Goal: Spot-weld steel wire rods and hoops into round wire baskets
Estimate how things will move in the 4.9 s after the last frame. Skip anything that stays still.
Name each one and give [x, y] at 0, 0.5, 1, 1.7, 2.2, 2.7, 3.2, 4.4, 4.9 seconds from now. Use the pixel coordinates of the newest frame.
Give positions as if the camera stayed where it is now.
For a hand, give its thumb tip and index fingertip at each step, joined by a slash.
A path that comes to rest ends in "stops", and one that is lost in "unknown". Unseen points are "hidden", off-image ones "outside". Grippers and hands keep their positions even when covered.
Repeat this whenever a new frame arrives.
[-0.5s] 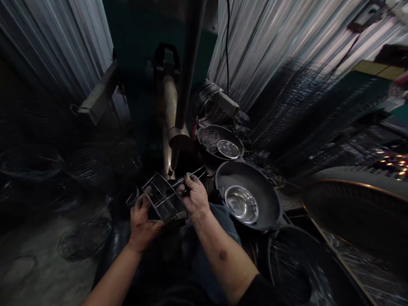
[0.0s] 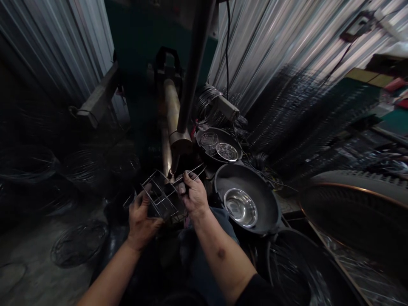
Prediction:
steel wire basket frame: [165, 193] [163, 187] [164, 185] [163, 184] [162, 180] [163, 180] [166, 177] [167, 183] [167, 180]
left hand: [161, 211]/[151, 186] [163, 202]/[152, 177] [170, 198]/[153, 174] [169, 200]/[148, 178] [169, 195]/[148, 174] [169, 193]/[149, 172] unknown
right hand: [184, 170]/[185, 175] [182, 162]/[184, 169] [182, 161]/[186, 167] [181, 163]/[187, 169] [180, 160]/[186, 165] [180, 157]/[186, 162] [180, 157]/[185, 161] [184, 160]/[189, 162] [184, 159]/[188, 161]

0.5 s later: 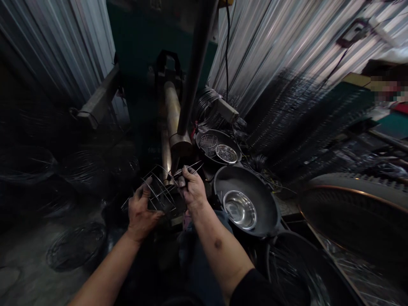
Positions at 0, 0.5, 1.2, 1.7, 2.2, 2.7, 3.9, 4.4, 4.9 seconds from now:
steel wire basket frame: [163, 189] [164, 186] [163, 186] [161, 182] [163, 182] [166, 179] [167, 185] [167, 182] [166, 187]
left hand: [162, 203]/[151, 178] [169, 200]/[152, 176] [168, 202]/[148, 180] [168, 197]/[148, 176] [168, 195]/[149, 174] unknown
right hand: [181, 164]/[184, 171] [182, 163]/[185, 169] [181, 165]/[187, 171] [180, 162]/[186, 167] [180, 159]/[186, 164] [180, 159]/[185, 163] [184, 162]/[189, 163] [184, 160]/[188, 163] [193, 164]/[190, 167]

